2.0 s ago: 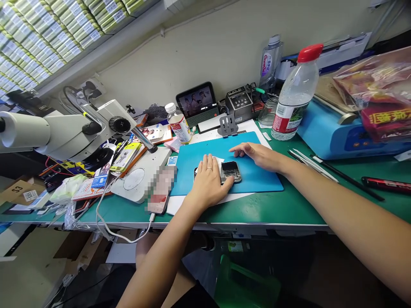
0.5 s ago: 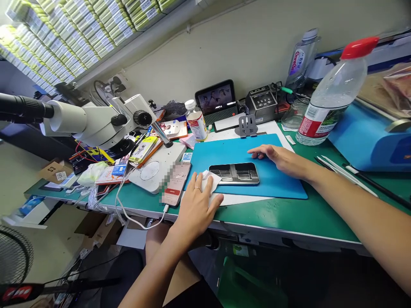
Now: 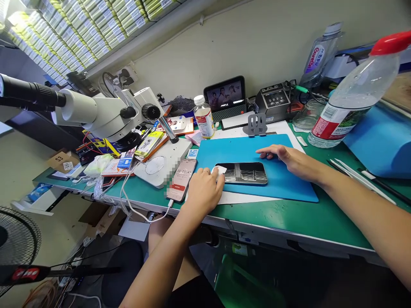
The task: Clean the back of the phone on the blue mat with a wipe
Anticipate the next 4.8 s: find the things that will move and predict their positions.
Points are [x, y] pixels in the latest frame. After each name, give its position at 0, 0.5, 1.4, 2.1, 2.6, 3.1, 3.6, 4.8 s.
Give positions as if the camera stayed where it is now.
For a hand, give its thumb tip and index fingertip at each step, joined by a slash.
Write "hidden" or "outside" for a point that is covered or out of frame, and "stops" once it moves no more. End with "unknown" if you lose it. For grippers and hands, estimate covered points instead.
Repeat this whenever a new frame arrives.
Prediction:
white wipe: [220, 172] [219, 171] [216, 176] [218, 172] [251, 170] [240, 168] [228, 177] [222, 164]
left hand: [221, 175]/[219, 174] [216, 173]/[215, 180] [219, 180]/[218, 177] [219, 177]/[218, 176] [257, 177]/[251, 175] [248, 175]/[241, 174] [240, 186]/[233, 177] [236, 170]/[222, 172]
right hand: [278, 146]/[254, 154] [278, 146]/[254, 154] [277, 146]/[254, 155] [277, 146]/[254, 154] [280, 146]/[256, 155] [281, 147]/[256, 157] [280, 147]/[256, 156] [264, 162]/[253, 159]

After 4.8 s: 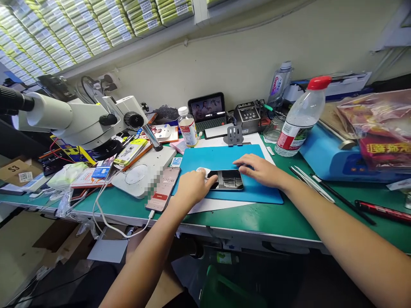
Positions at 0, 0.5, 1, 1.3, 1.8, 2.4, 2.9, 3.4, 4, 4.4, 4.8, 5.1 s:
white wipe: [203, 172] [236, 175] [233, 174] [198, 177] [225, 178] [230, 173] [190, 177] stops
left hand: [216, 177]/[203, 179] [262, 189]/[238, 182] [246, 180]/[231, 184] [210, 178]/[200, 192] [257, 196]/[227, 189] [247, 180]/[232, 179] [206, 187]/[195, 182] [208, 189]/[199, 183] [205, 185]/[199, 183] [202, 188]/[198, 181] [202, 188]/[199, 181] [200, 184]/[198, 178]
right hand: [239, 169]/[231, 166] [248, 158]/[234, 165] [246, 162]/[234, 165] [233, 187]/[230, 173] [233, 194]/[230, 174] [235, 192]/[232, 175] [235, 194]/[231, 174] [236, 193]/[231, 173] [235, 193]/[229, 173] stops

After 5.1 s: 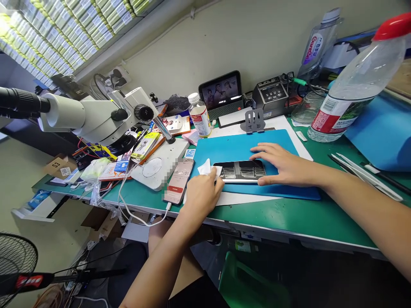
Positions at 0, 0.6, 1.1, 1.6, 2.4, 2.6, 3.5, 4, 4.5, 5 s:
white wipe: [207, 169] [222, 168] [224, 166] [244, 165] [220, 173] [218, 173] [239, 179] [244, 174] [246, 177] [254, 176]
left hand: [216, 177]/[214, 169] [236, 177]/[231, 177] [235, 176]/[232, 175] [266, 178]/[256, 180] [227, 178]/[228, 174] [235, 183]/[229, 170] [249, 190]/[240, 167] [253, 191]/[241, 166] [258, 189]/[240, 167] [270, 194]/[250, 170]
right hand: [257, 184]/[248, 161] [258, 185]/[246, 157] [257, 185]/[247, 157] [260, 184]/[248, 155] [261, 188]/[253, 164] [260, 187]/[253, 163] [261, 188]/[249, 161] [259, 186]/[251, 153] [260, 187]/[255, 164] [262, 190]/[254, 163]

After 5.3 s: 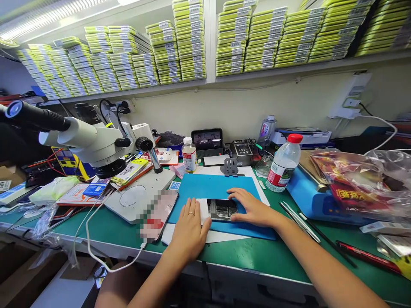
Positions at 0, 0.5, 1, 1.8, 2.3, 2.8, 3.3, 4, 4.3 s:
white wipe: [201, 210] [208, 213] [207, 208] [223, 217] [233, 210] [210, 208] [224, 218] [237, 211] [225, 213]
left hand: [209, 218]/[199, 201] [216, 224]/[206, 205] [216, 218]/[205, 201] [234, 233]/[219, 207] [250, 229]/[227, 202] [225, 217]/[208, 198] [240, 233]/[222, 207] [250, 221]/[234, 201] [235, 225]/[222, 204]
right hand: [230, 220]/[227, 202] [229, 219]/[226, 202] [230, 220]/[226, 202] [233, 205]/[224, 199] [238, 199]/[225, 198] [238, 201]/[222, 198] [240, 198]/[223, 198] stops

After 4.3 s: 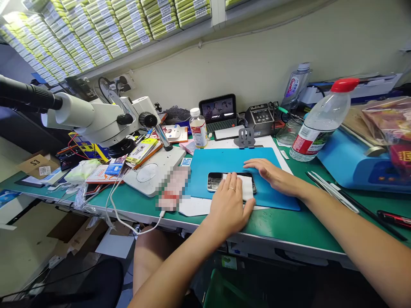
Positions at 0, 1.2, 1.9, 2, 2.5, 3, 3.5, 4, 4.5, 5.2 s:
white wipe: [243, 186] [215, 184] [210, 187] [210, 187] [215, 183] [249, 180] [226, 181] [222, 182] [246, 190] [220, 182]
left hand: [254, 197]/[240, 177] [219, 191]/[211, 178] [215, 197]/[210, 183] [216, 196]/[210, 182] [218, 192]/[211, 180] [264, 191]/[250, 173] [238, 190]/[224, 173] [236, 192]/[223, 175] [260, 202]/[244, 180] [235, 195]/[222, 176]
right hand: [261, 169]/[241, 170] [256, 171]/[240, 170] [256, 172]/[239, 170] [256, 171]/[239, 170] [256, 171]/[240, 171] [252, 178]/[241, 171] [250, 198]/[243, 175] [250, 198]/[243, 176] [250, 198]/[241, 174] [250, 195]/[242, 175]

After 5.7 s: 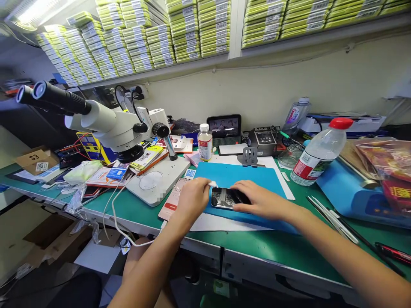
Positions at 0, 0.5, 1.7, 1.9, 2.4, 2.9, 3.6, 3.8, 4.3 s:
left hand: [207, 184]/[213, 183] [209, 200]/[215, 191] [221, 216]/[209, 187] stops
right hand: [231, 207]/[228, 191] [211, 197]/[215, 193] [207, 198]/[210, 198] stops

